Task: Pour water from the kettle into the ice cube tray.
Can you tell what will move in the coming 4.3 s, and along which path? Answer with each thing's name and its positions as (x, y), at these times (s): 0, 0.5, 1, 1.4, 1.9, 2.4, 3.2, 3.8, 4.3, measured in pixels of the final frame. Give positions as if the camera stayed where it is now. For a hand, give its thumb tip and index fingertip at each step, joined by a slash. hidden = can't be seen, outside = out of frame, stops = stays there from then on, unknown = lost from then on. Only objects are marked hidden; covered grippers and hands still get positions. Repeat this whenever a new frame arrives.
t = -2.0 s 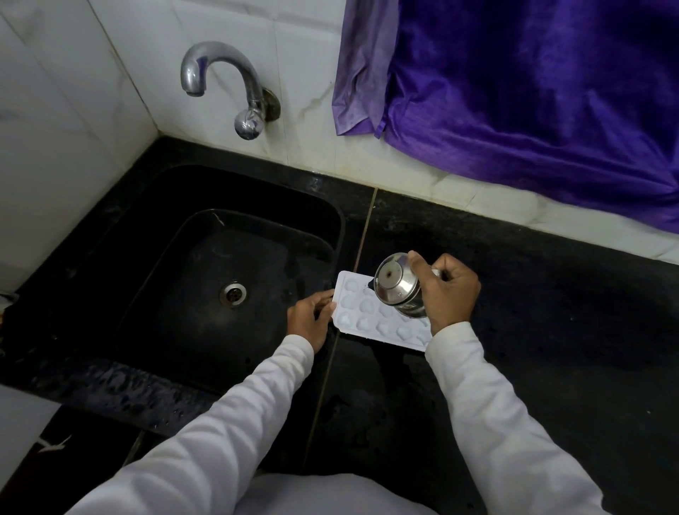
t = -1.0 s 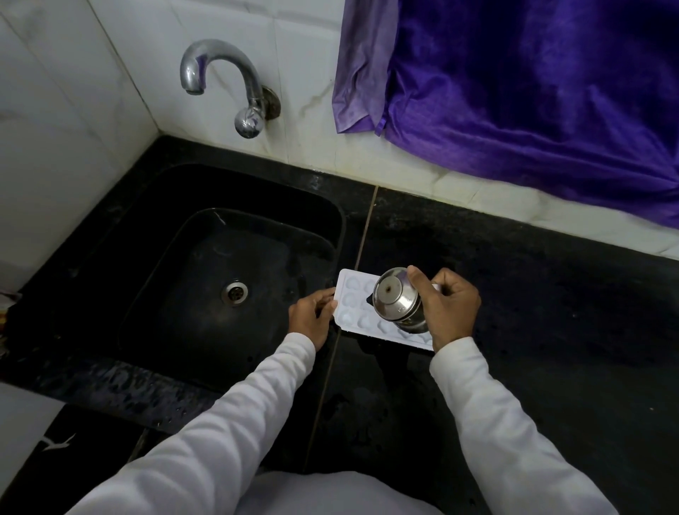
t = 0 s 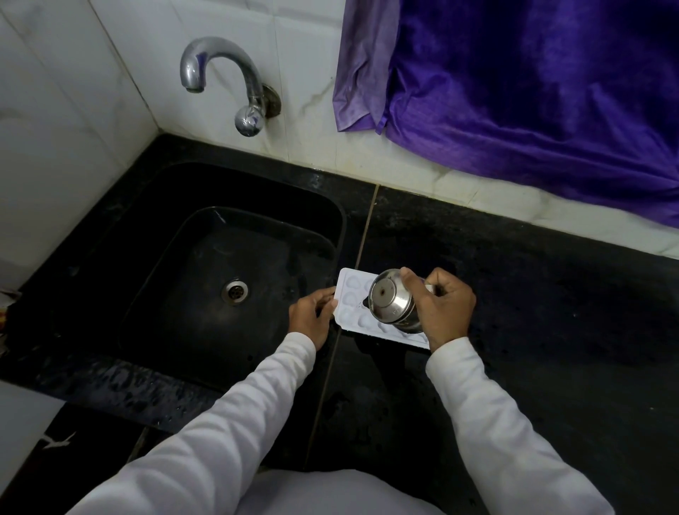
small steel kettle: (396, 299) (403, 302) (410, 310) (410, 311) (415, 312) (422, 312) (438, 324) (438, 323) (449, 323)
right hand: (405, 270)/(428, 300) (419, 271)/(439, 304) (422, 281)/(443, 313) (420, 282)/(442, 314) (426, 283)/(445, 315) (440, 283)/(458, 316) (454, 299)/(471, 333) (455, 297)/(473, 332) (470, 297)/(485, 333)

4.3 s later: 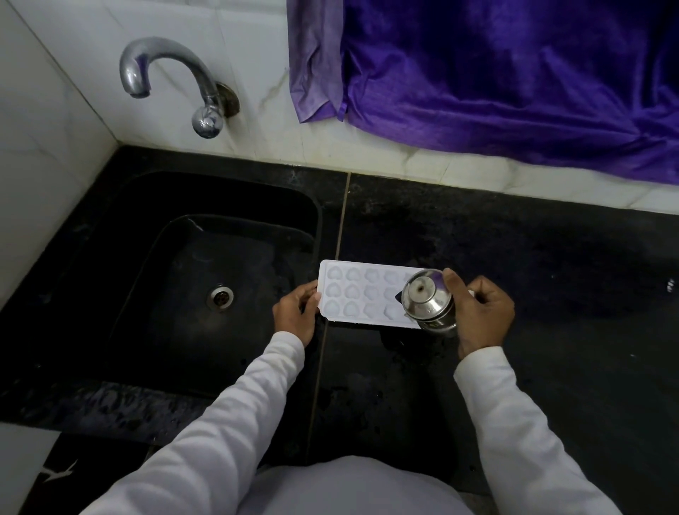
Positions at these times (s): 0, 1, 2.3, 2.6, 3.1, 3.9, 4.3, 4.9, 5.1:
small steel kettle: (430, 299) (441, 308) (465, 311) (466, 310) (470, 311) (487, 313) (488, 315) (476, 313) (469, 311)
right hand: (447, 272)/(465, 305) (456, 282)/(472, 315) (484, 283)/(496, 316) (485, 283)/(496, 315) (489, 281)/(503, 315) (507, 286)/(519, 319) (509, 287)/(520, 320) (495, 284)/(510, 318) (486, 282)/(504, 316)

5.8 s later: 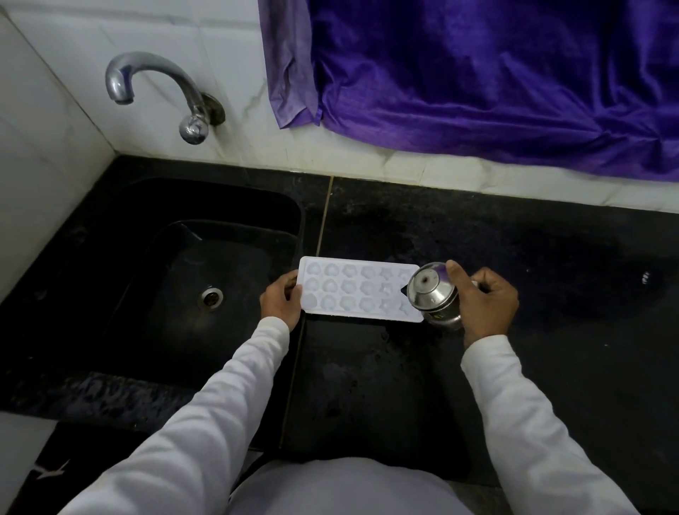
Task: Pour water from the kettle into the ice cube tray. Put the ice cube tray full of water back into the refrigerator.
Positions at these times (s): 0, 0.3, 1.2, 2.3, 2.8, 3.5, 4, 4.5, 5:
small steel kettle: (435, 292) (432, 275) (338, 203) (335, 207) (335, 207) (335, 207) (335, 207) (335, 207) hidden
white ice cube tray: (360, 289) (360, 289) (359, 290) (359, 290) (361, 289) (348, 296) (266, 337) (150, 481) outside
left hand: (297, 288)/(300, 275) (296, 274)/(295, 263) (312, 193)/(322, 186) (289, 246)/(293, 235) (294, 280)/(293, 265) (286, 299)/(282, 286) (192, 377)/(182, 360) outside outside
right hand: (451, 262)/(467, 294) (458, 243)/(470, 268) (366, 195)/(361, 202) (402, 221)/(386, 218) (421, 284)/(423, 278) (410, 285)/(404, 278) (329, 294)/(319, 288) (218, 383)/(205, 379) outside

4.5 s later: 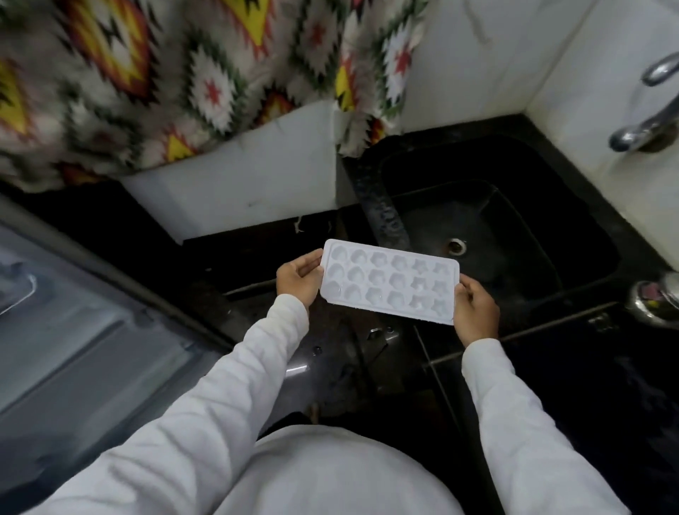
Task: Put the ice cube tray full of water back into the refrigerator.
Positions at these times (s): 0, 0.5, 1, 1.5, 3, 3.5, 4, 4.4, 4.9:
white ice cube tray: (389, 281) (281, 325) (140, 433) outside outside outside outside hidden hidden
left hand: (322, 273)/(323, 256) (219, 345)/(211, 327) (99, 489)/(69, 479) outside unknown
right hand: (462, 288)/(453, 277) (357, 286)/(346, 277) (221, 334)/(211, 331) outside outside unknown

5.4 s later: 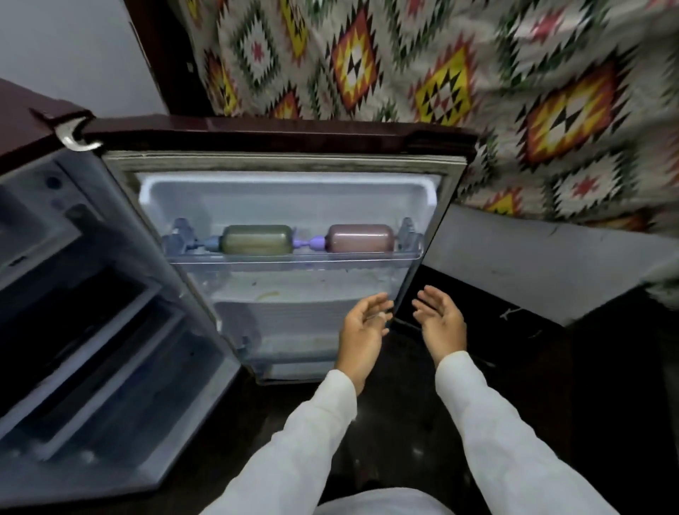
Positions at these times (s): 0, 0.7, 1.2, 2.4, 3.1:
maroon refrigerator door: (297, 250) (300, 252) (302, 303) (34, 482) outside
left hand: (382, 318)/(391, 297) (426, 304)/(427, 284) (430, 391)/(439, 360) outside outside
right hand: (420, 318)/(424, 294) (443, 257)/(435, 225) (463, 349)/(445, 304) outside outside

